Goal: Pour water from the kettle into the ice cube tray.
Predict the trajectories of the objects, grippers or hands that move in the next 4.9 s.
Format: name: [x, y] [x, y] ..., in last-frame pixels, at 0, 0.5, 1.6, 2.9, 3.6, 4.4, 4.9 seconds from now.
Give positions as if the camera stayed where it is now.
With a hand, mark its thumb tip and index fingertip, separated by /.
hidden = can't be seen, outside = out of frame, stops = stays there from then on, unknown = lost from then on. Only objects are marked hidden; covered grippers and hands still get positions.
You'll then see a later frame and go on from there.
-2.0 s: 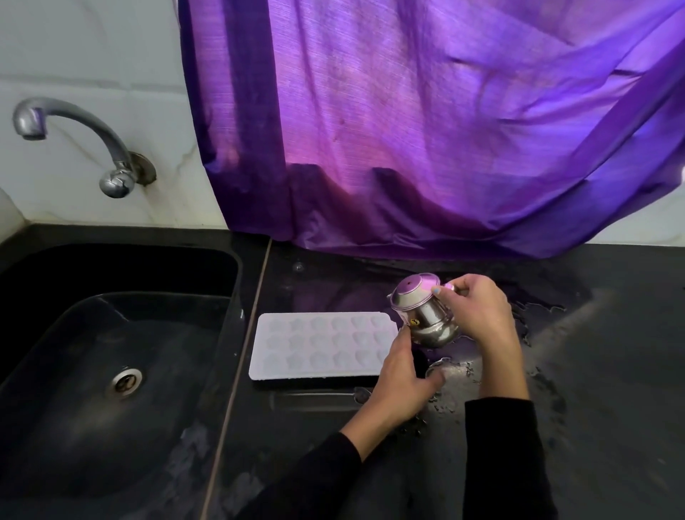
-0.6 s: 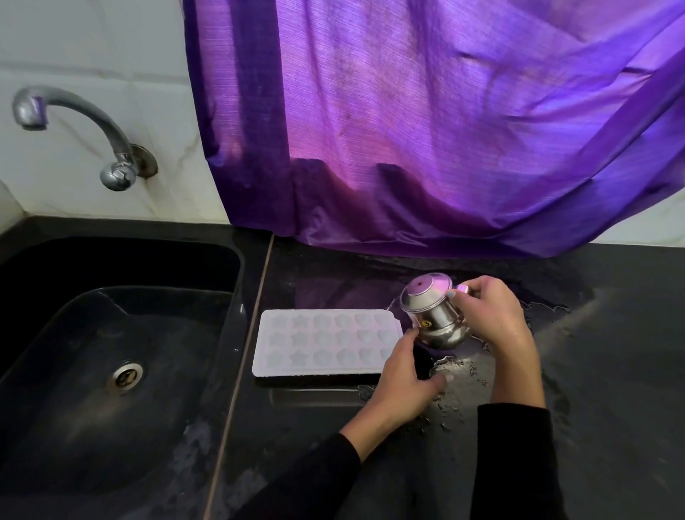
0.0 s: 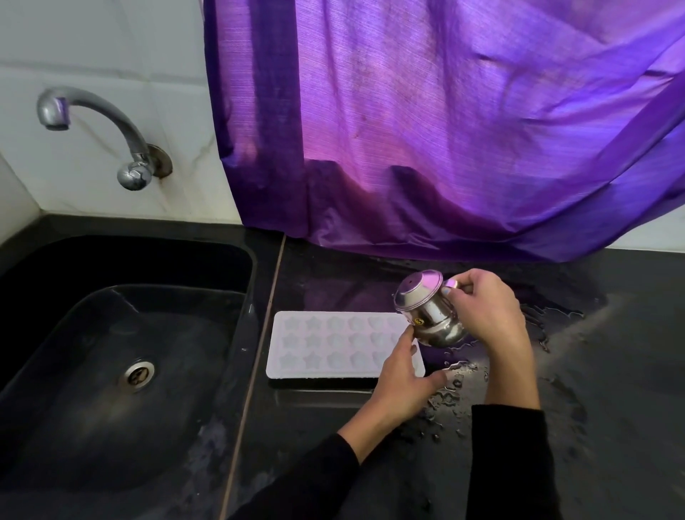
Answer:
small steel kettle: [429, 309] [428, 311] [414, 300] [400, 290] [389, 298] [388, 286] [366, 294]
left hand: [451, 370]/[422, 318] [452, 370]/[422, 322] [440, 359]/[405, 309] [423, 351]/[384, 302] [418, 355]/[384, 309] [410, 345]/[370, 296] [401, 349]/[365, 303]
right hand: [450, 288]/[445, 287] [444, 288]/[439, 287] [428, 273]/[429, 274] [417, 266]/[420, 268] [400, 269]/[402, 268] [404, 264]/[405, 262] [373, 268]/[375, 265]

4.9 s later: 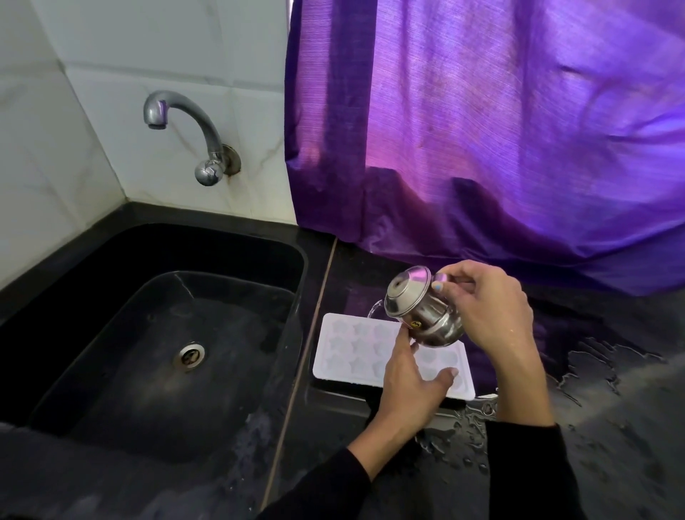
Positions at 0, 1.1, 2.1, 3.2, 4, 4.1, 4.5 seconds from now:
small steel kettle: [423, 307] [410, 299] [403, 296] [531, 350] [534, 350] [535, 348] [508, 346]
left hand: [455, 368]/[418, 316] [440, 357]/[403, 309] [429, 351]/[386, 304] [550, 425]/[519, 360] [544, 419]/[527, 358] [537, 418]/[529, 363] [527, 417]/[506, 358]
right hand: [434, 281]/[436, 278] [424, 272]/[426, 272] [421, 273]/[421, 273] [547, 318]/[551, 320] [556, 326]/[559, 327] [554, 325]/[560, 328] [531, 319]/[533, 320]

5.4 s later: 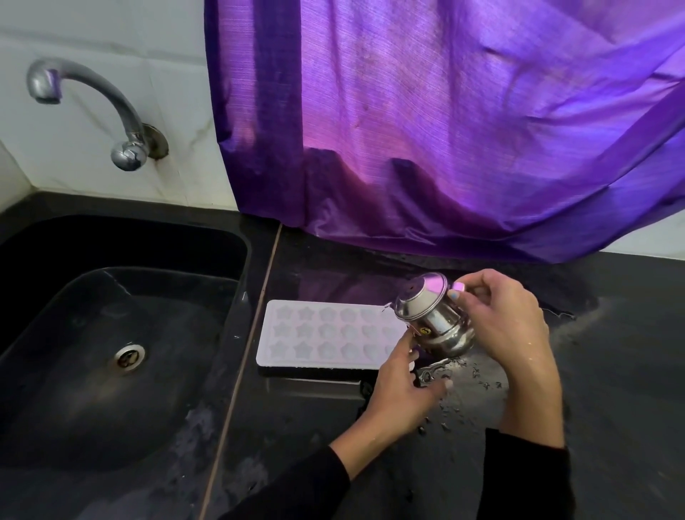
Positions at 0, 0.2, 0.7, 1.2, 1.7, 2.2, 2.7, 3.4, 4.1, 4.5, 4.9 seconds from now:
small steel kettle: [435, 315] [431, 312] [409, 308] [411, 310] [410, 307] [387, 306] [385, 309] [383, 301] [359, 303] [359, 303] [363, 298]
left hand: [450, 377]/[434, 328] [441, 376]/[425, 322] [435, 371]/[407, 317] [435, 372]/[410, 321] [427, 367]/[400, 314] [411, 363]/[385, 315] [410, 365]/[386, 322] [401, 357]/[370, 309] [372, 338]/[362, 311] [370, 338]/[361, 312] [367, 335]/[354, 305]
right hand: [450, 289]/[453, 290] [449, 289]/[452, 290] [423, 281]/[424, 281] [425, 281]/[426, 280] [422, 282]/[428, 284] [393, 278]/[399, 277] [393, 280]/[397, 279] [394, 276]/[398, 275] [366, 273]/[369, 272] [366, 274]/[369, 275] [374, 271]/[379, 273]

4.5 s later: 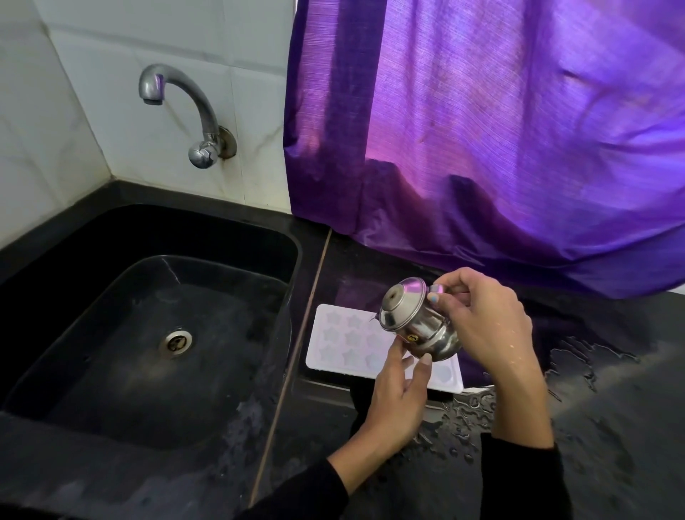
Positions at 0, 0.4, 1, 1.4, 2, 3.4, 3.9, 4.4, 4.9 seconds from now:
small steel kettle: [418, 318] [425, 314] [398, 313] [393, 312] [423, 316] [518, 377] [525, 376] [500, 365] [492, 364]
left hand: [426, 356]/[416, 327] [425, 352]/[411, 319] [409, 350]/[394, 318] [407, 348]/[393, 319] [426, 355]/[407, 322] [523, 418]/[522, 388] [521, 418]/[521, 383] [504, 408]/[507, 377] [498, 410]/[504, 383]
right hand: [432, 291]/[435, 292] [442, 289]/[447, 291] [410, 285]/[413, 284] [405, 286]/[408, 283] [443, 295]/[447, 291] [540, 349]/[540, 346] [546, 347]/[551, 345] [517, 338]/[520, 333] [502, 336]/[508, 333]

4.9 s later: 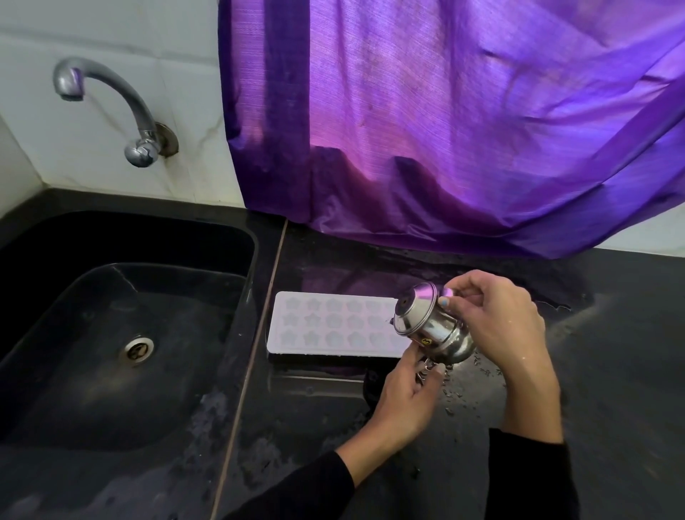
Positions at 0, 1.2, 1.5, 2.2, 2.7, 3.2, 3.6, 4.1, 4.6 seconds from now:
small steel kettle: [433, 323] [412, 318] [410, 319] [414, 316] [391, 311] [383, 314] [385, 315] [390, 308] [365, 311]
left hand: [443, 365]/[446, 338] [423, 361]/[415, 330] [418, 360]/[412, 332] [417, 356]/[411, 328] [406, 353]/[394, 324] [400, 353]/[391, 328] [402, 354]/[391, 329] [394, 348]/[381, 321] [378, 340]/[372, 320]
right hand: [439, 296]/[444, 292] [414, 290]/[421, 288] [413, 290]/[416, 287] [423, 287]/[427, 283] [398, 286]/[402, 281] [390, 289]/[392, 283] [394, 290]/[394, 284] [399, 281]/[404, 278] [367, 284]/[371, 277]

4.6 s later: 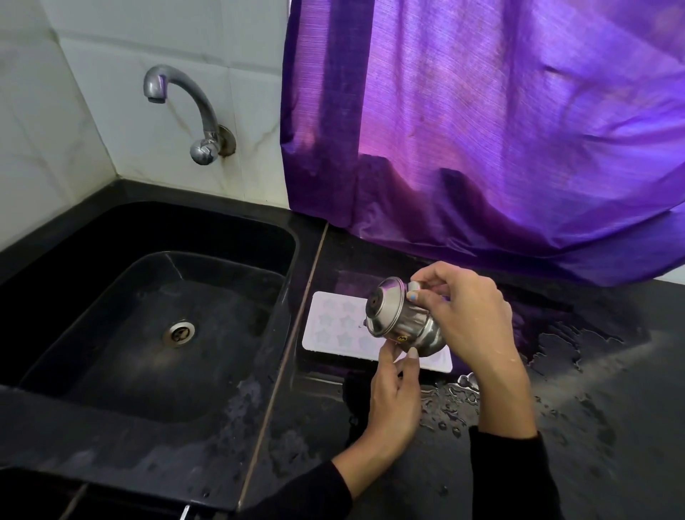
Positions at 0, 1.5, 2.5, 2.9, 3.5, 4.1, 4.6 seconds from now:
small steel kettle: [404, 317] [395, 307] [366, 307] [370, 307] [372, 271] [393, 237] [394, 240]
left hand: [414, 349]/[408, 328] [407, 341]/[390, 318] [387, 339]/[380, 319] [385, 340]/[379, 320] [340, 264]/[343, 259] [365, 228]/[371, 231] [367, 230]/[369, 235]
right hand: [409, 290]/[414, 285] [408, 280]/[412, 275] [373, 276]/[374, 269] [381, 279]/[380, 272] [400, 276]/[402, 269] [414, 248]/[414, 243] [414, 254]/[415, 248]

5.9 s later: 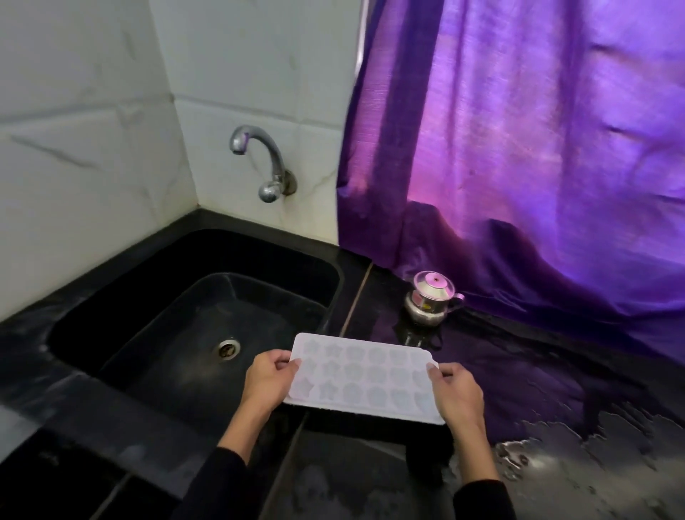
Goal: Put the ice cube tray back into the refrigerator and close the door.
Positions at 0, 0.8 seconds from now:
white ice cube tray: [364, 377] outside
left hand: [296, 360]/[298, 359] outside
right hand: [432, 362]/[433, 370] [124, 423]/[118, 434]

